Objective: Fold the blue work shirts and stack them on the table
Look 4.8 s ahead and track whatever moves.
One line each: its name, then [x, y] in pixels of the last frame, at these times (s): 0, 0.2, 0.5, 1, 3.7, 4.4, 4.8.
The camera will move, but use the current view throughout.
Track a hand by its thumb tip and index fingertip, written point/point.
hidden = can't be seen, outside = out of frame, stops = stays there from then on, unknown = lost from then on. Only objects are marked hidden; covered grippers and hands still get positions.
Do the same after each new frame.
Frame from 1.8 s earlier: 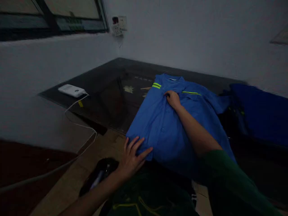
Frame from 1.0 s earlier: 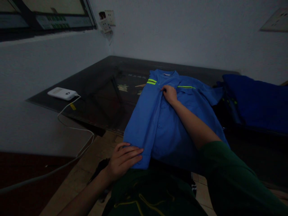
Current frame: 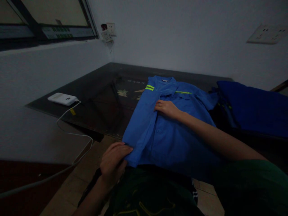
blue work shirt with neon stripes: [167, 123] [165, 122] [166, 122] [166, 122] [171, 120] [166, 108] [165, 105]
left hand: [127, 154]/[133, 151] [122, 145]/[127, 140] [114, 138]/[123, 134] [149, 160]/[148, 147] unknown
right hand: [156, 110]/[153, 112] [156, 108]/[154, 109] [156, 112]/[154, 113] [156, 113]/[153, 114] [162, 142]/[153, 130] [162, 105]/[156, 102] [154, 111]/[152, 109]

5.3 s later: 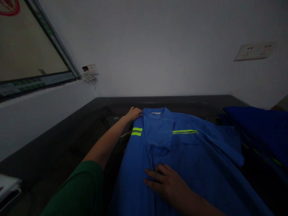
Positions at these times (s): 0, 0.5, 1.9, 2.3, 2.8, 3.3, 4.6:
blue work shirt with neon stripes: [164, 165] [164, 166] [168, 172] [167, 175] [168, 176] [168, 180] [167, 173]
left hand: [141, 115]/[141, 115] [148, 127]/[145, 120] [143, 121]/[143, 116] [142, 137]/[148, 132] [148, 145]/[150, 142] [150, 144]/[150, 144] [143, 139]/[146, 133]
right hand: [151, 188]/[143, 182] [152, 187]/[143, 181] [166, 151]/[159, 144] [154, 145]/[151, 143] [153, 148]/[152, 145] [153, 151]/[151, 151] [146, 145]/[146, 146]

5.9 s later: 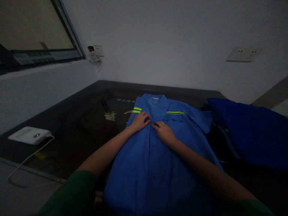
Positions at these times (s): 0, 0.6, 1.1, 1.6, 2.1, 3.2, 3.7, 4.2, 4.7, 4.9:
blue work shirt with neon stripes: [158, 139] [158, 138] [158, 135] [158, 136] [159, 137] [161, 148] [171, 153] [172, 154] [154, 152] [153, 158]
left hand: [149, 121]/[150, 119] [150, 117]/[150, 113] [148, 104]/[147, 100] [148, 104]/[146, 99] [148, 104]/[145, 100] [189, 122]/[192, 116] [207, 126]/[209, 124] [177, 97]/[176, 90] [147, 114]/[149, 111] [152, 111]/[152, 106]
right hand: [156, 129]/[151, 124] [152, 132]/[148, 128] [152, 132]/[147, 127] [151, 127]/[145, 122] [155, 128]/[148, 122] outside outside outside outside outside

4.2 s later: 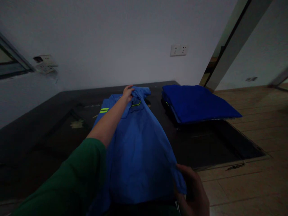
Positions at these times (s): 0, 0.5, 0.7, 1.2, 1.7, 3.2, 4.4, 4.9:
blue work shirt with neon stripes: [130, 135] [117, 139] [113, 143] [109, 145] [111, 143] [117, 134] [120, 127] [121, 131]
left hand: [134, 90]/[133, 85] [112, 111]/[113, 108] [114, 107]/[114, 103] [108, 133]/[109, 133] [119, 192]/[116, 202] [107, 116]/[114, 110] [111, 115]/[117, 111] [110, 105]/[110, 108]
right hand: [176, 181]/[176, 166] [130, 201]/[116, 199] [130, 204]/[113, 202] [141, 207]/[137, 204] [147, 188]/[144, 185] unknown

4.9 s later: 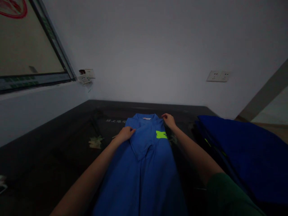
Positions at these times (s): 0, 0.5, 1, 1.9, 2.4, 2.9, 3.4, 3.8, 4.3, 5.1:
blue work shirt with neon stripes: [141, 165] [140, 166] [140, 164] [142, 162] [141, 168] [141, 173] [141, 175] [141, 175] [141, 175] [141, 180]
left hand: [135, 129]/[134, 132] [142, 127]/[141, 125] [166, 155]/[169, 147] [182, 183]/[181, 162] [166, 160]/[170, 154] [137, 147]/[141, 146] [140, 148]/[148, 142] [145, 153]/[150, 150] [142, 159]/[146, 157] outside
right hand: [164, 118]/[161, 117] [161, 119]/[158, 117] [161, 119]/[160, 119] [164, 115]/[163, 114] [157, 125]/[158, 121] [156, 138]/[155, 132] [149, 151]/[148, 152] [153, 149]/[149, 149] [150, 147]/[147, 146] [145, 146]/[147, 146]

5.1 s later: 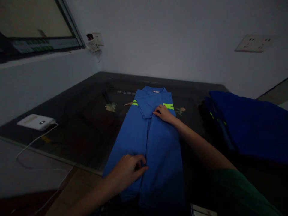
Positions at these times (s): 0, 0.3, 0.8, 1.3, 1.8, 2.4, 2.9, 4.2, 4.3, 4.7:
blue work shirt with neon stripes: [148, 132] [148, 132] [148, 134] [149, 134] [148, 134] [149, 135] [149, 134] [148, 135] [149, 138] [148, 140]
left hand: [147, 168]/[146, 168] [145, 184]/[143, 185] [157, 212]/[155, 200] [150, 208]/[150, 195] [153, 209]/[141, 214] [151, 200]/[141, 208] [147, 199]/[143, 214] [107, 186]/[107, 190] [110, 187]/[109, 183] [117, 189]/[114, 181]
right hand: [153, 112]/[154, 113] [152, 111]/[154, 113] [152, 111]/[154, 112] [152, 111]/[154, 112] [152, 111]/[154, 113] [157, 120]/[153, 123] [153, 119]/[152, 120] outside outside [174, 214]/[170, 199]

